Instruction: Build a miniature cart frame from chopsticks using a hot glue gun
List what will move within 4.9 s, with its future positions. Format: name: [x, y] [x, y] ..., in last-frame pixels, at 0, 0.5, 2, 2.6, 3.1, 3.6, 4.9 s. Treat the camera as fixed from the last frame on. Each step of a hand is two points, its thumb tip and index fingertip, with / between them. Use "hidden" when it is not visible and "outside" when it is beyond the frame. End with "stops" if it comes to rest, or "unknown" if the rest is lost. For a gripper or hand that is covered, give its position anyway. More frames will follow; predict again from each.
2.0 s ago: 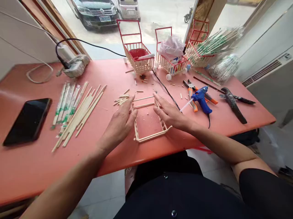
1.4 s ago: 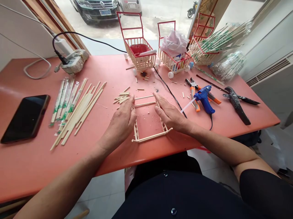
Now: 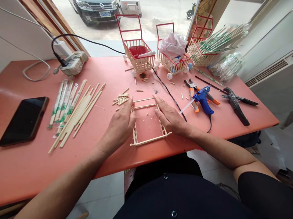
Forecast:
wooden chopstick cart frame: [148, 122] [147, 122] [150, 125] [155, 126] [152, 121] [147, 107] [149, 111]
left hand: [133, 112]/[135, 96] [135, 111]/[133, 95] [132, 106]/[135, 106] [132, 105]/[133, 108] [138, 114]/[136, 114] [131, 106]/[129, 108] [137, 131]/[129, 137]
right hand: [153, 111]/[147, 95] [155, 107]/[151, 92] [155, 112]/[152, 95] [153, 104]/[141, 103] [139, 107]/[128, 112] [167, 63]/[161, 62] [163, 87]/[157, 75]

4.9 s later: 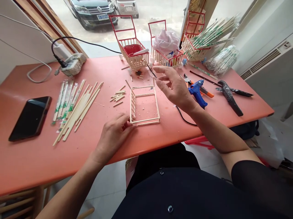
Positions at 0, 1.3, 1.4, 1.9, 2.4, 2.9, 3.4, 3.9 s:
left hand: [133, 124]/[126, 129] [133, 125]/[131, 131] [134, 125]/[131, 130] [132, 124]/[130, 120] [152, 121]/[154, 117] [159, 113]/[159, 120] [149, 112]/[151, 114] [136, 126]/[135, 125]
right hand: [155, 81]/[149, 69] [161, 116]/[155, 112] [161, 116]/[155, 112] [163, 113]/[158, 109] [163, 113]/[164, 117] [162, 116]/[166, 121] [162, 117]/[163, 120] [160, 117]/[160, 115]

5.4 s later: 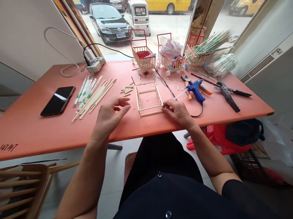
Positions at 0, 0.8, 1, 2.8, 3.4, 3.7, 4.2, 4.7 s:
left hand: [131, 106]/[130, 100] [135, 95]/[134, 91] [134, 92]/[130, 88] [126, 94]/[135, 96] [130, 93]/[138, 98] [124, 85]/[127, 86] [133, 83]/[132, 89] [136, 79]/[137, 84]

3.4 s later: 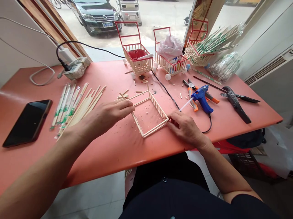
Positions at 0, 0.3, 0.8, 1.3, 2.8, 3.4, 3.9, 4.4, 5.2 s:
wooden chopstick cart frame: [147, 113] [146, 113] [146, 114] [149, 108] [142, 113] [139, 112] [140, 113] [141, 113] [143, 114]
short cut chopstick piece: hidden hidden hidden hidden [125, 137] [144, 126] [144, 126] [144, 127] [119, 93]
left hand: [125, 111]/[136, 114] [116, 102]/[121, 101] [128, 96]/[127, 103] [131, 90]/[132, 95] [129, 142]/[126, 140] [147, 128]/[145, 126] [147, 128]/[146, 127] [147, 130]/[146, 129] [124, 96]/[120, 96]
right hand: [167, 121]/[166, 123] [167, 122]/[166, 125] [167, 122]/[166, 124] [167, 119]/[168, 122] [156, 125]/[157, 123] [150, 127]/[151, 124] [150, 127]/[151, 125] [151, 127]/[152, 125] [155, 91]/[160, 92]

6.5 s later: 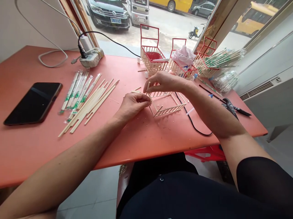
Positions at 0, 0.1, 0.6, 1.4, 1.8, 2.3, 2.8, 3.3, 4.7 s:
wooden chopstick cart frame: [166, 102] [166, 103] [163, 104] [162, 106] [161, 107] [161, 108] [162, 106] [162, 101] [163, 100]
left hand: [151, 103]/[152, 103] [150, 103]/[152, 104] [148, 103]/[149, 105] [148, 105]/[151, 104] [147, 105]/[150, 105] [147, 105]/[150, 106] [146, 105]/[150, 107] [154, 110]/[154, 110] [162, 109]/[163, 109]
right hand: [147, 92]/[145, 94] [148, 93]/[146, 94] [148, 100]/[154, 102] [146, 99]/[153, 104] [149, 97]/[154, 103] [152, 100]/[153, 104] [156, 99]/[153, 103] [157, 109]/[159, 113] [163, 99]/[164, 103]

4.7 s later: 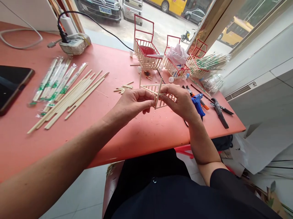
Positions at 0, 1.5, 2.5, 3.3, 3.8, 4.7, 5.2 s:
right hand: [157, 94]/[158, 98] [162, 96]/[162, 100] stops

